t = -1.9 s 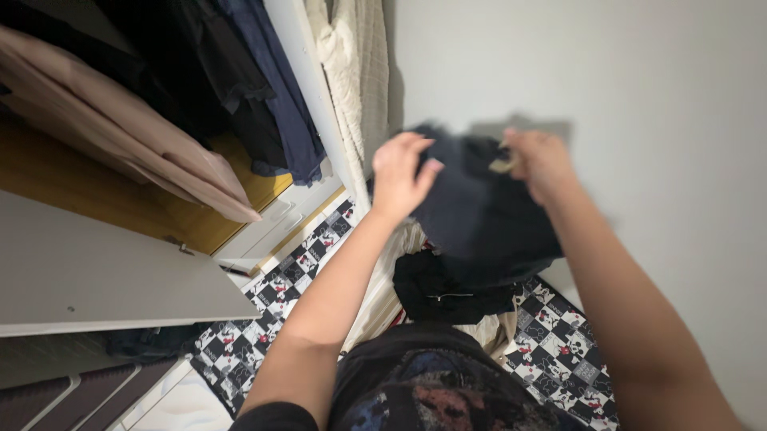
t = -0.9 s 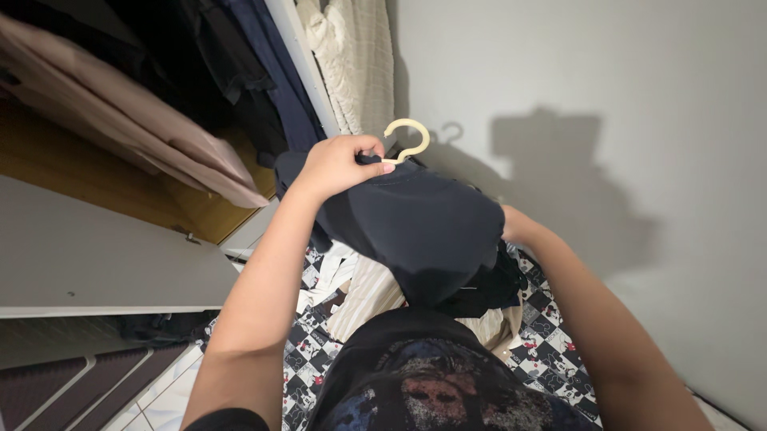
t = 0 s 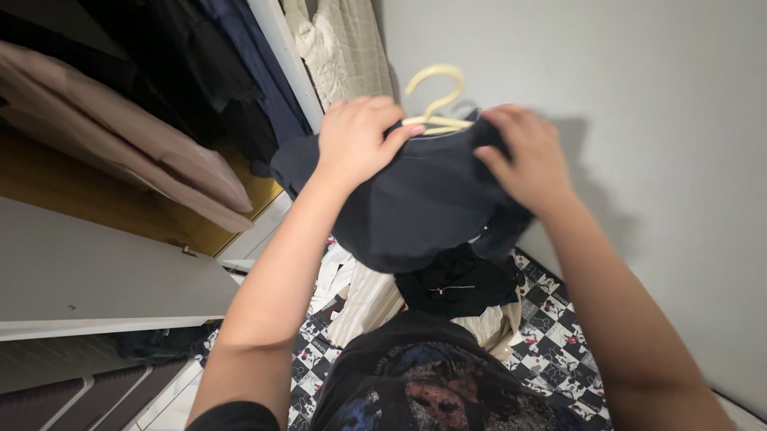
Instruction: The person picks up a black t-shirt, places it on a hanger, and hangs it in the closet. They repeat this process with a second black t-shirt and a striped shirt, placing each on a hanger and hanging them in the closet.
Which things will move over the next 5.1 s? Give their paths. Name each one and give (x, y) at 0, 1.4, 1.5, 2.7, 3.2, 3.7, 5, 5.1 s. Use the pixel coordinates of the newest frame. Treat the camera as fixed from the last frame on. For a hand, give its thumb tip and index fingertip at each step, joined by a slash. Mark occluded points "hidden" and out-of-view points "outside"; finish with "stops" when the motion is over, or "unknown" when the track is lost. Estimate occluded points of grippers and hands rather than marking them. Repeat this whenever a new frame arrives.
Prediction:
dark navy t-shirt: (413, 198) (411, 154) (411, 142) (399, 165) (433, 178) (419, 190) (468, 260) (461, 262)
cream plastic hanger: (429, 116) (328, 52) (319, 38) (338, 63) (381, 75) (419, 107) (465, 195) (464, 194)
left hand: (415, 126)/(393, 124) (325, 59)/(316, 64) (306, 45)/(299, 50) (333, 69)/(328, 69) (373, 86)/(368, 80) (410, 114)/(405, 110) (419, 246)/(423, 245) (417, 244)/(425, 242)
right hand: (496, 146)/(511, 113) (503, 213)/(477, 208) (520, 210)/(490, 203) (472, 232)/(494, 206) (573, 194)/(589, 169) (568, 138)/(566, 143) (457, 200)/(470, 212) (458, 198)/(470, 213)

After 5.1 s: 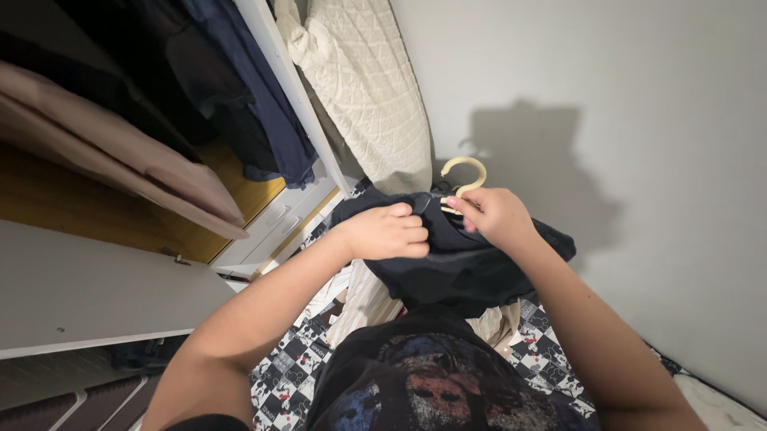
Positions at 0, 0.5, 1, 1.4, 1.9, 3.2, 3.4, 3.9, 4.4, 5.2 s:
dark navy t-shirt: (455, 266) (446, 265) (441, 263) (436, 260) (433, 266) (409, 246) (416, 245) (449, 267) (446, 272) (440, 277)
cream plastic hanger: (455, 198) (457, 205) (464, 210) (458, 211) (451, 214) (484, 215) (480, 214) (462, 218) stops
left hand: (411, 250)/(418, 247) (417, 234)/(426, 223) (405, 234)/(396, 224) (383, 238)/(389, 229) (382, 229)/(387, 227) (317, 163)/(309, 169) (337, 157)/(323, 157) (417, 208)/(401, 200) (400, 223)/(389, 214) (429, 233)/(426, 215)
right hand: (450, 201)/(462, 216) (450, 210)/(454, 217) (457, 214)/(468, 216) (456, 212)/(460, 221) (443, 220)/(448, 219) (472, 216)/(485, 223) (465, 219)/(478, 222) (454, 220)/(465, 232) (447, 226)/(435, 222) (451, 229)/(452, 229)

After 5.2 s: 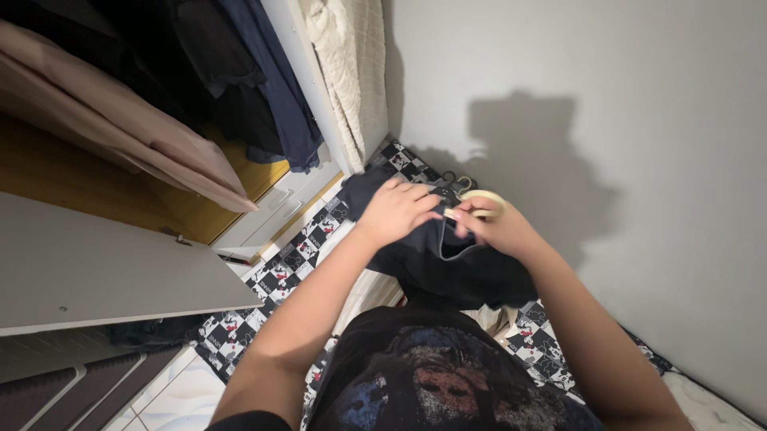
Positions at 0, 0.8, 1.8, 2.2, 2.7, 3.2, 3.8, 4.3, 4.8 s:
dark navy t-shirt: (443, 263) (433, 230) (479, 189) (553, 195) (540, 232) (509, 225) (521, 228) (556, 230) (513, 262)
cream plastic hanger: (467, 208) (417, 178) (565, 145) (672, 184) (589, 250) (517, 248) (556, 231) (596, 183) (478, 159)
black t-shirt with silver chain trim: (461, 287) (461, 287) (461, 287) (461, 287) (461, 287) (451, 224) (491, 167) (610, 58) (644, 185)
left hand: (436, 219)/(435, 201) (381, 190)/(377, 177) (403, 149)/(392, 131) (386, 202)/(387, 202) (424, 264)/(422, 264) (442, 290)/(441, 271) (436, 232)/(440, 238) (449, 157)/(454, 156) (501, 210)/(515, 189)
right hand: (459, 216)/(459, 216) (559, 196)/(564, 198) (550, 160)/(561, 161) (665, 195)/(664, 194) (578, 252)/(587, 257) (512, 247)/(515, 250) (549, 234)/(555, 241) (585, 197)/(605, 186) (490, 197)/(484, 180)

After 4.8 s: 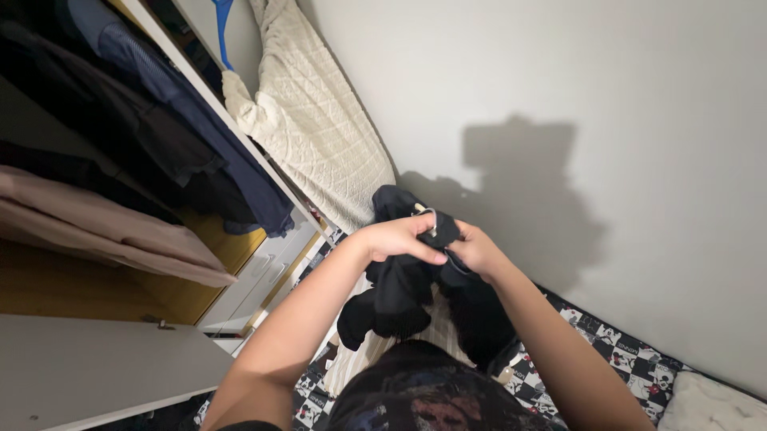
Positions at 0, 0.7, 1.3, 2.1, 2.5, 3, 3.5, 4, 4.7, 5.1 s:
dark navy t-shirt: (479, 305) (481, 299) (481, 325) (478, 328) (456, 222) (529, 299) (450, 309) (461, 322) (462, 323) (481, 335)
cream plastic hanger: (422, 210) (447, 213) (449, 226) (459, 223) (484, 225) (520, 230) (433, 232) (453, 234) (480, 240) (509, 236)
black t-shirt with silver chain trim: (395, 287) (401, 284) (396, 296) (396, 275) (408, 291) (367, 245) (471, 260) (412, 255) (410, 259) (420, 264)
left hand: (440, 261)/(454, 235) (418, 305)/(419, 296) (430, 255)/(445, 252) (423, 222)/(447, 236) (404, 293)/(415, 290) (375, 182)/(399, 189) (503, 275)/(479, 262) (429, 285)/(408, 270) (392, 233)/(404, 231) (385, 288)/(384, 287)
right hand: (441, 244)/(434, 228) (464, 238)/(457, 216) (447, 262)/(440, 244) (449, 270)/(453, 233) (475, 250)/(484, 225) (520, 242)/(523, 248) (462, 275)/(461, 257) (461, 263)/(464, 253) (470, 254)/(474, 239) (484, 260)/(487, 242)

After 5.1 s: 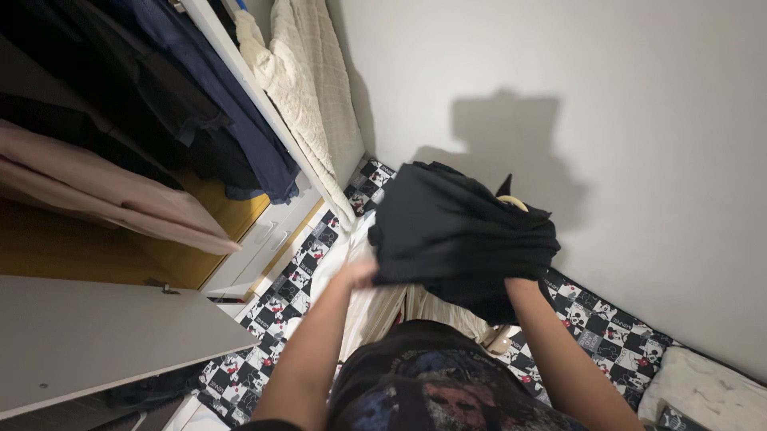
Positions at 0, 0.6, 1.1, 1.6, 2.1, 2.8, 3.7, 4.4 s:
dark navy t-shirt: (479, 299) hidden hidden hidden hidden (450, 231) hidden hidden
cream plastic hanger: (513, 202) (462, 222) (404, 223) (405, 251) (405, 246) (413, 224) (501, 209) (506, 206)
black t-shirt with silver chain trim: (455, 233) (462, 245) (472, 264) (435, 257) (424, 270) (417, 259) (452, 241) (441, 237)
left hand: (380, 252)/(379, 250) (469, 235)/(458, 226) (412, 229)/(410, 230) (401, 253)/(397, 252) (395, 241)/(392, 240) (409, 224)/(403, 221) (374, 216)/(363, 199) (330, 256)/(323, 236)
right hand: (486, 226)/(490, 208) (467, 234)/(468, 216) (520, 268)/(530, 248) (497, 277)/(497, 280) (432, 240)/(426, 235) (466, 213)/(470, 201) (486, 233)/(483, 195) (490, 222)/(490, 216)

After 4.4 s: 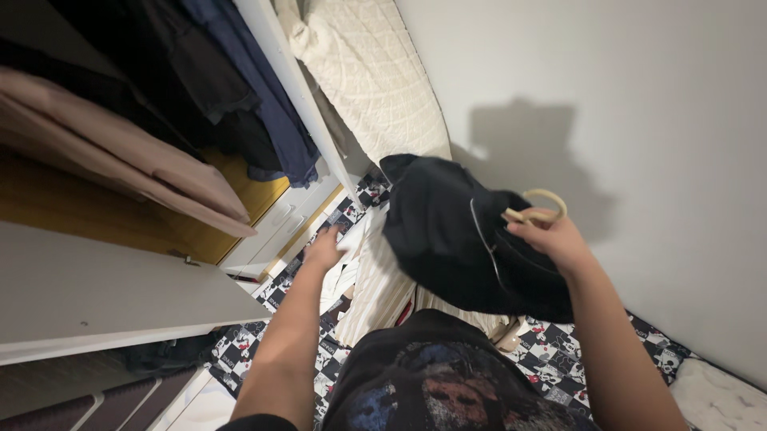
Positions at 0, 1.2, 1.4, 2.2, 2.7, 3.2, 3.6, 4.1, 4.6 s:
dark navy t-shirt: hidden (548, 212) (569, 216) (599, 175) (512, 184) (478, 194) hidden hidden hidden
cream plastic hanger: (531, 214) (575, 152) (607, 150) (641, 115) (562, 96) (539, 141) (533, 131) (600, 95) (674, 83)
black t-shirt with silver chain trim: (461, 239) (511, 222) (520, 211) (524, 208) (483, 202) (465, 236) (474, 221) (506, 181) (505, 184)
left hand: (346, 251)/(341, 230) (403, 238)/(401, 240) (414, 231)/(411, 236) (382, 245)/(396, 246) (406, 261)/(404, 260) (458, 230)/(441, 206) (461, 203)/(454, 182) (416, 234)/(409, 240) (350, 230)/(350, 229)
right hand: (514, 228)/(514, 222) (568, 152)/(537, 151) (602, 150)/(562, 148) (636, 116)/(601, 115) (557, 93)/(545, 109) (520, 139)/(519, 145) (531, 127)/(518, 128) (591, 84)/(566, 88) (662, 79)/(625, 95)

